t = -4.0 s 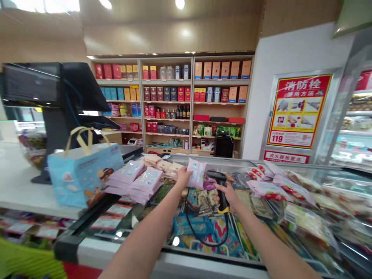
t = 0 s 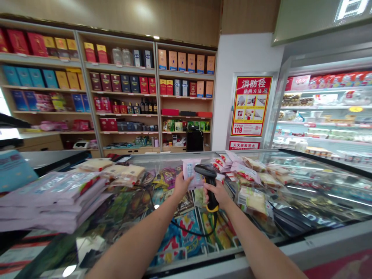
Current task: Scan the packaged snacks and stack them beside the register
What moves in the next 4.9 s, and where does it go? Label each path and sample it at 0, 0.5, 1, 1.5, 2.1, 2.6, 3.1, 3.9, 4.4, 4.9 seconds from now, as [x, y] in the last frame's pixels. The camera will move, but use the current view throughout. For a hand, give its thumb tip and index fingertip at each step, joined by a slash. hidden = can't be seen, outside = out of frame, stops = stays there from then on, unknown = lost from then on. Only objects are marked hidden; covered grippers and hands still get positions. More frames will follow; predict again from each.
black and yellow barcode scanner: [210, 184] [208, 185] [175, 197] [134, 212] [166, 197] [219, 179] [220, 178] [219, 179] [216, 183] [168, 189]
long pink snack packet: hidden [192, 172] [155, 182] [117, 206] [107, 208] stops
long pink snack packet: hidden [217, 181] [217, 181] [217, 181] [217, 181] [210, 177] [209, 176] [207, 173] [183, 178] [152, 184]
right hand: [202, 184]/[204, 183] [200, 185]/[202, 184] [165, 197]/[170, 196] [120, 215]/[131, 211] [155, 195]/[162, 197] [211, 177]/[214, 178] [212, 177]/[215, 176] [211, 179]/[215, 180] [208, 181]/[211, 181] [157, 189]/[164, 189]

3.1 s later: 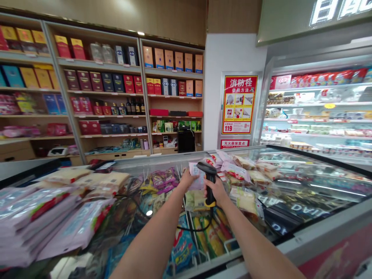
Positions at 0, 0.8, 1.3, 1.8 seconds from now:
black and yellow barcode scanner: [210, 181] [209, 182] [206, 186] [151, 199]
long pink snack packet: [199, 178] [198, 175] [172, 183] [137, 193]
right hand: [201, 180]/[204, 179] [201, 182]/[205, 183] [197, 185]/[201, 184] [138, 201]/[147, 199]

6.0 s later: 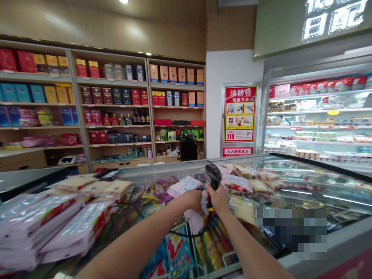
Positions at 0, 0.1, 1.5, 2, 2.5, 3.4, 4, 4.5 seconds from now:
black and yellow barcode scanner: [213, 182] [212, 182] [185, 206] [184, 206] [157, 208] [130, 209] [199, 186] [202, 187]
long pink snack packet: [195, 217] [196, 217] [171, 200] [171, 199] [143, 205] [74, 220] [78, 220] [78, 220]
left hand: [203, 217]/[202, 202] [203, 216]/[200, 203] [167, 203]/[161, 191] [168, 204]/[161, 190] unknown
right hand: [206, 183]/[207, 182] [206, 184]/[208, 183] [175, 209]/[181, 206] [173, 209]/[178, 207] [146, 212]/[153, 209] [117, 211]/[126, 210] [191, 185]/[195, 186] [193, 185]/[197, 184]

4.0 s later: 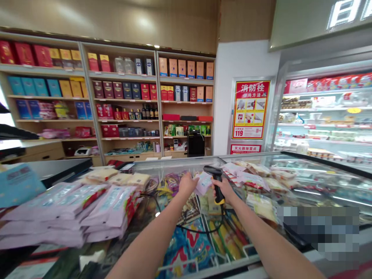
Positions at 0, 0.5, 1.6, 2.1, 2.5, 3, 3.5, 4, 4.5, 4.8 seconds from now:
black and yellow barcode scanner: [217, 181] [219, 182] [217, 188] [209, 191] [181, 192] [168, 199] [201, 187] [222, 181] [222, 181] [217, 189]
small pink snack packet: [203, 183] [208, 180] hidden [178, 178] [156, 183] [152, 190] stops
small pink snack packet: [211, 185] [211, 185] [211, 185] [211, 185] [211, 185] [211, 185] [211, 185] [211, 180] [200, 174] [195, 171]
left hand: [197, 179]/[192, 176] [208, 179]/[204, 179] unknown
right hand: [210, 180]/[213, 181] [211, 180]/[214, 179] [209, 186]/[213, 187] [201, 190]/[204, 191] [171, 192]/[177, 193] [157, 198]/[162, 200] [192, 185]/[197, 187] [214, 180]/[218, 181] [214, 180]/[216, 180] [209, 188]/[213, 189]

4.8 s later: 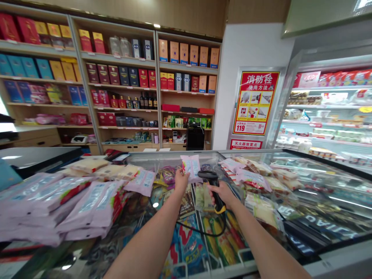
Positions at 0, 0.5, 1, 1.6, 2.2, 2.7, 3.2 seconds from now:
black and yellow barcode scanner: [214, 188] [215, 189] [204, 190] [145, 197] [194, 189] [207, 184] [216, 182]
long pink snack packet: [95, 205] [95, 205] [95, 205] [95, 205] [95, 205] [43, 235] outside
small pink snack packet: [141, 182] [141, 182] [141, 182] [141, 182] [139, 184] [136, 189] [118, 216]
small pink snack packet: [191, 167] [192, 168] [186, 171] [113, 181] [113, 183] [92, 190] [78, 201]
left hand: [188, 174]/[185, 169] [188, 174]/[185, 170] [182, 176]/[179, 171] [98, 177]/[107, 170] [166, 179]/[162, 172] [135, 197]/[144, 185] [117, 220]/[133, 199]
right hand: [206, 186]/[209, 188] [206, 188]/[211, 190] [195, 189]/[200, 189] [131, 196]/[139, 195] [184, 186]/[190, 187] [199, 181]/[204, 184] [208, 178]/[213, 182]

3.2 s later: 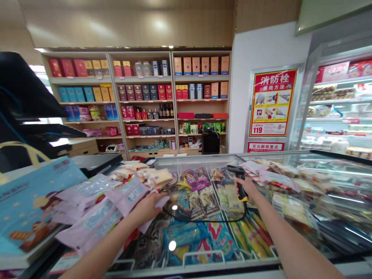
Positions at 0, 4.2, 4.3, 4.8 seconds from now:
black and yellow barcode scanner: [239, 181] [230, 186] [229, 187] [208, 184]
long pink snack packet: [92, 224] [107, 237] stops
small pink snack packet: [157, 208] [151, 214] stops
small pink snack packet: [128, 194] [134, 201] stops
sandwich bread in clear wrapper: hidden [204, 168] [203, 169] [185, 162]
left hand: [158, 210]/[167, 194] [203, 173]/[200, 174] [203, 173]/[200, 174] [184, 167]/[182, 168]
right hand: [231, 177]/[236, 180] [221, 186]/[227, 187] [221, 186]/[226, 187] [199, 183]/[204, 185]

